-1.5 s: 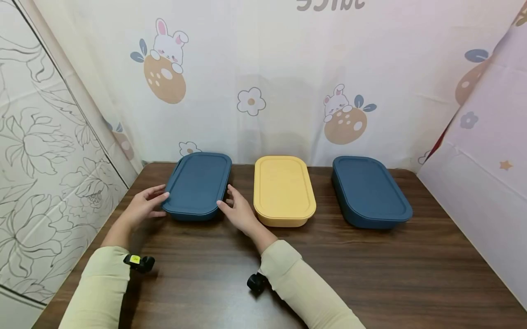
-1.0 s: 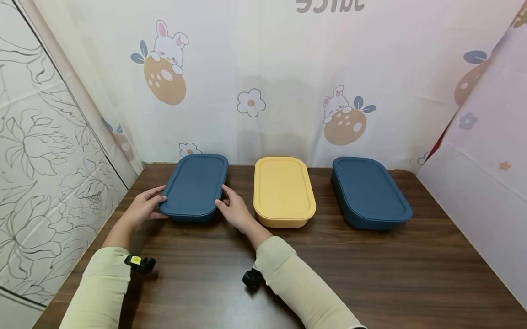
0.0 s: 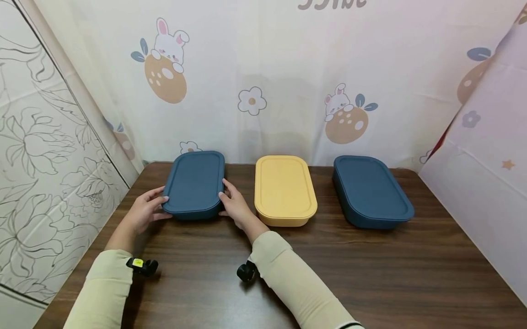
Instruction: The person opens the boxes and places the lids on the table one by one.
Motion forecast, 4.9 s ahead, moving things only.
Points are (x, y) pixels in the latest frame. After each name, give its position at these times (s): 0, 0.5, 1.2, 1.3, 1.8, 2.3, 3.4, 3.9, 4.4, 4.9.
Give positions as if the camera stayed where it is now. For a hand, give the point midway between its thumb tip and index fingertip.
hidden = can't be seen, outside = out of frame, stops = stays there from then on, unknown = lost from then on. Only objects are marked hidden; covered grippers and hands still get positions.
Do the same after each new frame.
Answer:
dark blue box lid: (194, 182) (195, 186) (197, 190) (197, 191) (198, 195) (201, 199) (203, 207) stops
dark blue plastic box: (194, 191) (195, 195) (197, 199) (197, 200) (198, 204) (201, 208) (203, 215) stops
left hand: (173, 191) (174, 196) (176, 202) (176, 203) (177, 208) (178, 213) (180, 223) (180, 225) (180, 207) (184, 201)
right hand: (228, 185) (228, 191) (230, 197) (230, 198) (232, 203) (235, 209) (239, 217) (239, 217) (241, 206) (240, 201)

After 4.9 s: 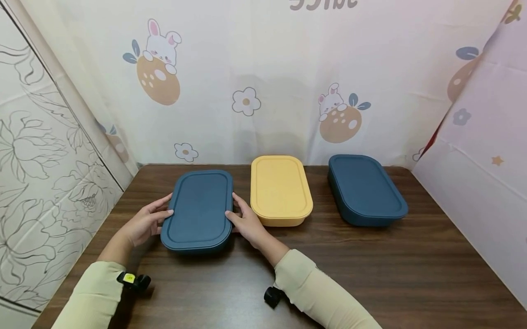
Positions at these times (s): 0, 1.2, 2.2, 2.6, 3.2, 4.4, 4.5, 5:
dark blue box lid: (198, 208) (203, 217) (207, 223) stops
dark blue plastic box: (198, 217) (203, 225) (207, 231) stops
left hand: (179, 203) (182, 211) (187, 218) (188, 219) (186, 220) (188, 224) stops
right hand: (236, 202) (241, 210) (246, 215) (247, 215) (250, 214) (247, 242) (246, 243) (245, 239)

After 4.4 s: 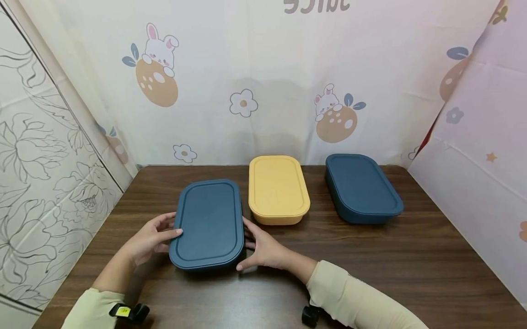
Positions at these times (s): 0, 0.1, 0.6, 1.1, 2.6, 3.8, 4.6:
left hand: (187, 223) (187, 223) (188, 223) (188, 223) (198, 261) (201, 270) (198, 266)

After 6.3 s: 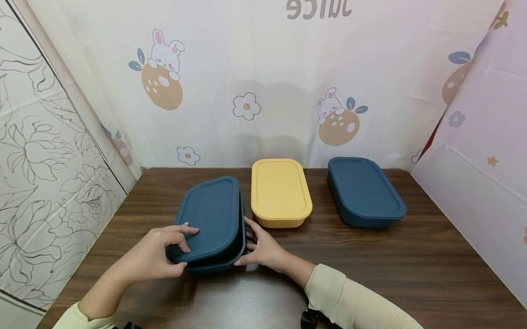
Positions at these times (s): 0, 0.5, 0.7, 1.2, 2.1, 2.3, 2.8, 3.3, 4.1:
dark blue box lid: (205, 218) (203, 218) (203, 216) (201, 215) (199, 211) (198, 211) (198, 211) (194, 209) (189, 206)
left hand: (191, 262) (189, 259) (188, 258) (187, 256) (184, 254) (183, 252) (183, 253) (178, 250) (170, 249)

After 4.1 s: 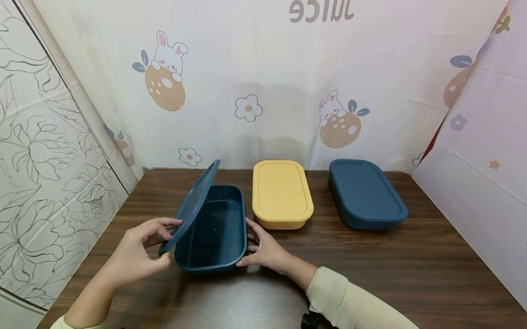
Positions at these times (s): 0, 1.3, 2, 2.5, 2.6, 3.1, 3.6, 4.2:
dark blue box lid: (191, 207) (181, 201) (173, 200) (168, 199) (167, 199) (160, 199) (153, 197) (149, 196)
left hand: (172, 249) (162, 246) (154, 243) (149, 243) (148, 243) (143, 242) (136, 240) (135, 237)

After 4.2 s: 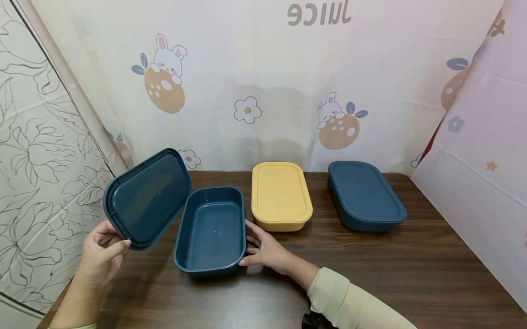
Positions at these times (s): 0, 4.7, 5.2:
left hand: (134, 239) (138, 209) (141, 210)

